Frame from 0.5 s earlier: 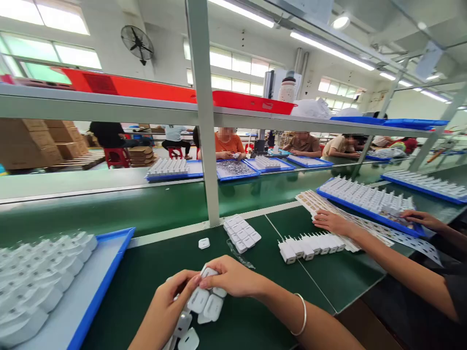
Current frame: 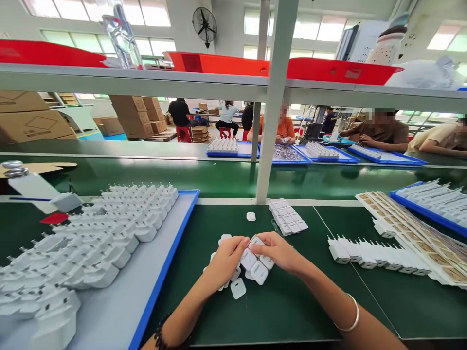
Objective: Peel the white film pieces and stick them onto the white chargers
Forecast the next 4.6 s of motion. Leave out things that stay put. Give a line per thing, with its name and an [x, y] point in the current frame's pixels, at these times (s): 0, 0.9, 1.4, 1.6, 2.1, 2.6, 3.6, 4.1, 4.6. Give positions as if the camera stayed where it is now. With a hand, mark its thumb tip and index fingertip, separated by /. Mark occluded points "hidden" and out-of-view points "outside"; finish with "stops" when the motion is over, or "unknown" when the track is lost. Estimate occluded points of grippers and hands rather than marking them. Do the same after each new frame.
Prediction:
clear film sheet of white charger covers: [255, 261] [258, 271] [257, 267] [259, 264] [258, 261] stops
left hand: [252, 237]/[247, 257] [256, 246]/[250, 265] [253, 247]/[253, 256] [255, 250]/[256, 247] [254, 247]/[257, 233] [253, 245]/[257, 229] [254, 249]/[261, 235] [248, 239]/[251, 244] [250, 266]/[256, 248]
right hand: [249, 248]/[253, 254] [250, 261]/[248, 267] [252, 258]/[253, 266] [254, 256]/[256, 264] [253, 256]/[254, 263] [252, 258]/[251, 263] [253, 253]/[254, 261] [256, 257]/[254, 262] [251, 258]/[255, 265]

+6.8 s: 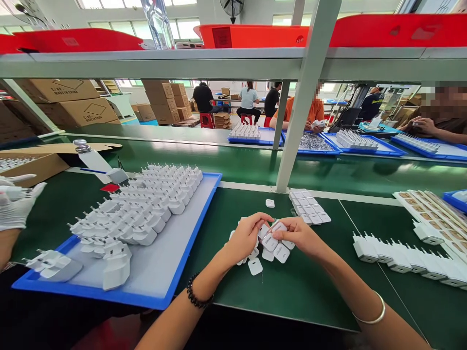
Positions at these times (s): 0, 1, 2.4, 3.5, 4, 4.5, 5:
clear film sheet of white charger covers: [275, 241] [275, 241] [279, 234] [276, 232] [286, 235] [317, 217] [306, 227]
left hand: [264, 221]/[275, 225] [252, 213]/[256, 221] [272, 234]/[275, 239] [271, 225]/[276, 218] [283, 217]/[282, 225] [254, 192]/[252, 207] [289, 213]/[293, 209]
right hand: [270, 235]/[267, 237] [272, 240]/[273, 242] [271, 217]/[284, 233] [268, 228]/[273, 234] [279, 231]/[285, 236] [320, 217]/[317, 219] [299, 212]/[302, 225]

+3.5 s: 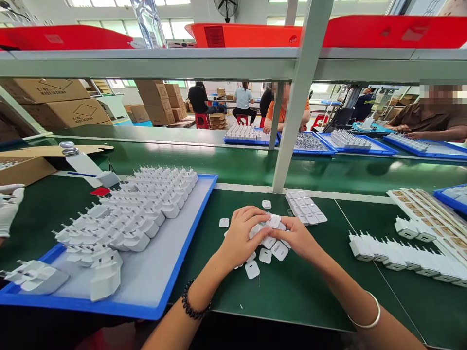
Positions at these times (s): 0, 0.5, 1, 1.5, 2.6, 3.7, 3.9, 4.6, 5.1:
clear film sheet of white charger covers: [273, 234] [284, 237] [314, 218] [303, 229] [292, 219] [285, 226] [288, 229] [284, 234] [286, 222]
left hand: [268, 228]/[273, 220] [279, 219]/[279, 227] [250, 194]/[248, 209] [286, 215]/[289, 210] [284, 215]/[293, 213] [245, 229]/[244, 240] [250, 218]/[260, 209] [278, 212]/[275, 229] [240, 216]/[236, 230]
right hand: [265, 231]/[270, 236] [276, 233]/[282, 238] [317, 218]/[313, 220] [295, 214]/[300, 226] [288, 230]/[291, 222] [291, 221]/[286, 224] [286, 224]/[281, 225] [282, 232]/[276, 232] [291, 215]/[284, 216]

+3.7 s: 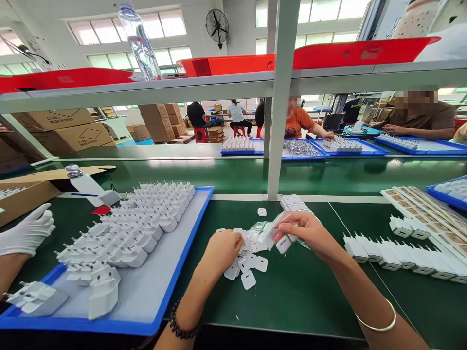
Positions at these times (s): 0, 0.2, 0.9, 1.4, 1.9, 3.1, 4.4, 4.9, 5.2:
clear film sheet of white charger covers: [273, 232] [276, 234] [273, 240] [275, 228] [272, 224] [267, 220] [263, 226] [267, 219] [275, 205]
white square charger cover with slot: hidden hidden hidden hidden hidden hidden hidden [264, 241] [243, 244]
left hand: [240, 239]/[239, 249] [242, 227]/[252, 218] [267, 219]/[265, 236] [235, 226]/[230, 239] [273, 248]/[278, 233] [274, 243]/[281, 248] [277, 246]/[282, 250] [264, 245]/[267, 247] [245, 255]/[244, 241]
right hand: [277, 227]/[274, 230] [274, 230]/[270, 232] [270, 238]/[265, 239] [279, 221]/[273, 222] [270, 222]/[271, 231] [268, 219]/[270, 227] [271, 215]/[261, 223] [281, 208]/[273, 210] [290, 204]/[288, 212]

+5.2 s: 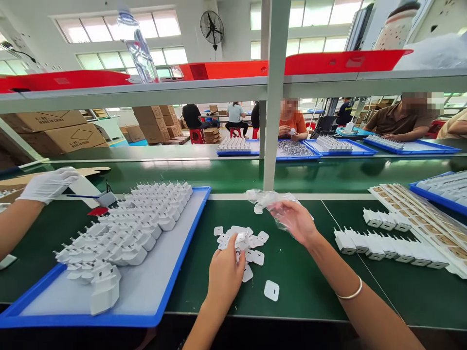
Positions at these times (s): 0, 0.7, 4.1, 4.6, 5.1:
clear film sheet of white charger covers: [270, 202] [276, 239] hidden hidden hidden
left hand: [242, 250]/[240, 237] [243, 239]/[241, 222] unknown
right hand: [283, 200]/[282, 208] [285, 230]/[292, 239] unknown

